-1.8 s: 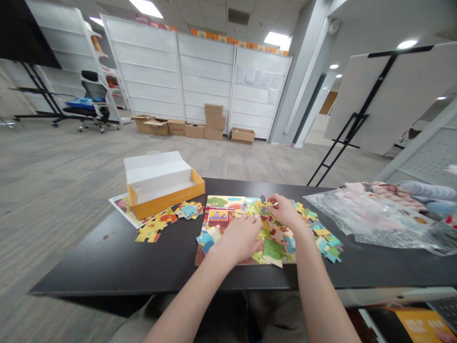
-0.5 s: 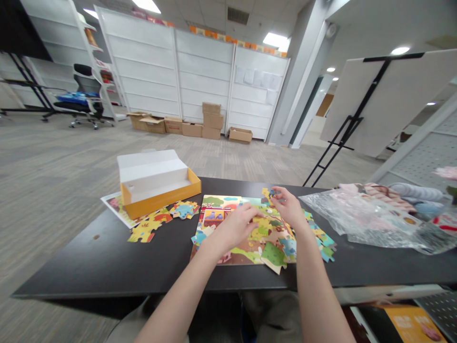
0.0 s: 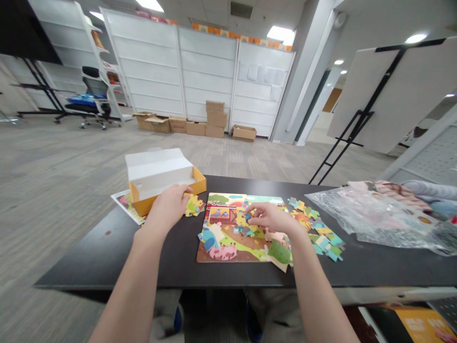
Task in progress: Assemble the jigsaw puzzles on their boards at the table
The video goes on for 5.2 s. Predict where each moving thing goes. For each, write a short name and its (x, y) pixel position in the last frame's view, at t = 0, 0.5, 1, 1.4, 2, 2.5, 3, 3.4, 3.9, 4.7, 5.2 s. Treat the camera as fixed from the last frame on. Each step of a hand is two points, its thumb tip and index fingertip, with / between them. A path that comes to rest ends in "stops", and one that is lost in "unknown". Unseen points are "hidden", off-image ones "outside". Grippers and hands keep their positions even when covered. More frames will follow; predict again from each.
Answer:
yellow, teal and gray puzzle piece: (296, 204) (296, 204) (296, 204) (296, 204) (296, 204) (296, 204) (295, 204) (297, 200) (244, 212) (216, 208) (226, 225)
left hand: (186, 195)/(191, 194) (240, 231)/(236, 224) (247, 237)/(238, 227) (242, 233)/(239, 229) (244, 233)/(240, 227) (245, 232)/(243, 230) (242, 233)/(241, 231) (242, 226)/(241, 227) (243, 215)/(244, 204) (210, 203)/(211, 200) (221, 222)/(224, 218)
right hand: (250, 222)/(245, 217) (250, 228)/(250, 222) (249, 229)/(250, 222) (250, 227)/(249, 221) (286, 198)/(286, 199) (309, 203)/(307, 203) (296, 207)/(298, 201) (298, 198)/(301, 196) (242, 206)/(248, 196) (247, 212)/(249, 213) (250, 216)/(250, 216)

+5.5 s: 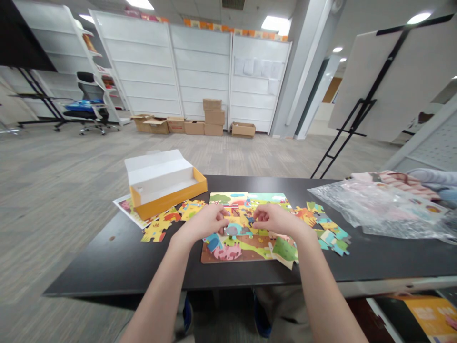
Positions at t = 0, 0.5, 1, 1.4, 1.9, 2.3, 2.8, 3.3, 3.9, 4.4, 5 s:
blue and cream puzzle piece: (213, 241) (213, 241) (217, 235) (212, 235) (208, 231) (200, 234) stops
yellow, teal and gray puzzle piece: hidden hidden hidden hidden hidden hidden hidden hidden (327, 221) (328, 221) (247, 207)
left hand: (228, 223)/(228, 221) (228, 222)/(226, 221) (220, 251)/(218, 224) (208, 248)/(211, 226) (202, 241)/(206, 223) (243, 237)/(246, 226) (242, 232)/(240, 230) (242, 231)/(239, 231) (243, 232)/(239, 232) (244, 232)/(240, 232) (250, 221)/(251, 200)
right hand: (254, 225)/(256, 222) (254, 231)/(256, 226) (244, 227)/(243, 229) (244, 226)/(243, 228) (245, 222)/(244, 226) (252, 224)/(249, 224) (256, 232)/(252, 228) (298, 213)/(300, 210) (324, 224)/(330, 220) (324, 218)/(329, 215) (246, 213)/(250, 208)

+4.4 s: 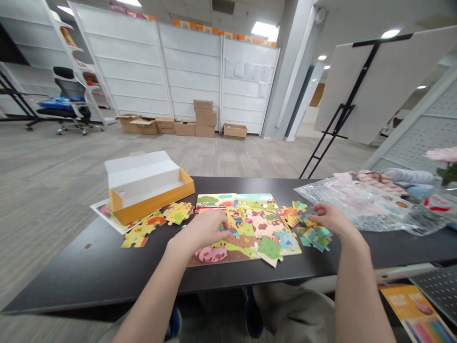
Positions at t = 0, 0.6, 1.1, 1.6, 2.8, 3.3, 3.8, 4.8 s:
yellow, teal and gray puzzle piece: (311, 219) (231, 208) (214, 209) (200, 230) (198, 231) (199, 231) (200, 233) hidden
left hand: (230, 233)/(226, 233) (234, 221)/(236, 201) (212, 217)/(218, 203) (186, 242)/(196, 230) (196, 220)/(197, 219) (198, 224)/(197, 220) (197, 230)/(196, 226) (210, 223)/(200, 219)
right hand: (307, 216)/(312, 213) (229, 214)/(235, 208) (218, 215)/(222, 206) (228, 209)/(228, 208) (248, 199)/(249, 194) (240, 212)/(239, 208) (235, 225)/(240, 226) (234, 225)/(238, 226)

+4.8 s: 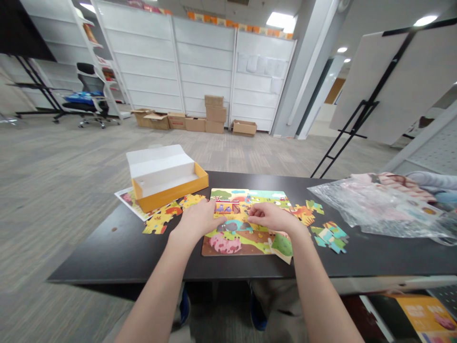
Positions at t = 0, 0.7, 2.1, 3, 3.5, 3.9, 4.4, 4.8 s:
green tree corner puzzle piece: (282, 247) (282, 247) (282, 247) (282, 247) (285, 248) (269, 220) (260, 198) (258, 203)
left hand: (225, 216)/(214, 211) (224, 218)/(213, 212) (224, 218)/(213, 212) (251, 220)/(247, 215) (287, 263)/(285, 240) (264, 230)/(275, 214) (257, 210)/(256, 189) (250, 198)/(250, 184)
right hand: (248, 220)/(252, 221) (247, 220)/(251, 221) (297, 212)/(303, 209) (278, 218)/(280, 212) (282, 206)/(283, 204) (273, 208)/(273, 209) (258, 204)/(256, 188) (254, 204)/(258, 201)

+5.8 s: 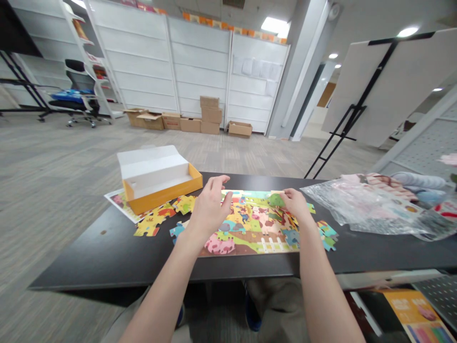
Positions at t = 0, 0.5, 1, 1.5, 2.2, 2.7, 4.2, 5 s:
lime green and teal puzzle piece: (310, 208) (310, 208) (310, 208) (310, 208) (306, 205) (304, 203) (241, 210) (244, 212)
left hand: (229, 192)/(229, 180) (222, 194)/(225, 185) (215, 194)/(217, 186) (215, 196)/(216, 189) (211, 194)/(212, 187) (213, 195)/(215, 188) (236, 211)/(238, 206) (242, 229)/(247, 213)
right hand: (281, 194)/(280, 195) (276, 206)/(278, 201) (277, 201)/(274, 199) (277, 200)/(276, 198) (305, 206)/(309, 202) (300, 202)/(310, 199) (245, 214)/(243, 201) (249, 212)/(251, 207)

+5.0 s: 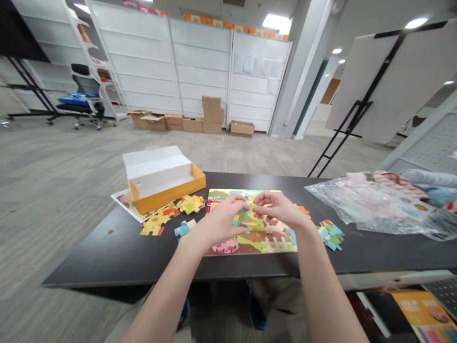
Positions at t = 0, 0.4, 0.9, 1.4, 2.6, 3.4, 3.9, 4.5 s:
yellow patterned puzzle piece: (190, 204) (190, 204) (190, 204) (190, 204) (194, 204) (266, 228) (268, 242) (267, 244)
lime green and teal puzzle piece: (248, 212) (249, 244) stops
left hand: (246, 228)/(251, 213) (244, 260)/(244, 241) (248, 263)/(246, 240) (249, 260)/(247, 240) (189, 212)/(188, 202) (253, 229)/(267, 209) (249, 243)/(247, 243) (250, 246)/(245, 242)
right hand: (252, 211)/(255, 207) (260, 218)/(258, 212) (260, 216)/(258, 211) (260, 214)/(257, 211) (257, 215)/(256, 213) (263, 220)/(260, 215) (263, 234)/(271, 227) (265, 238)/(275, 233)

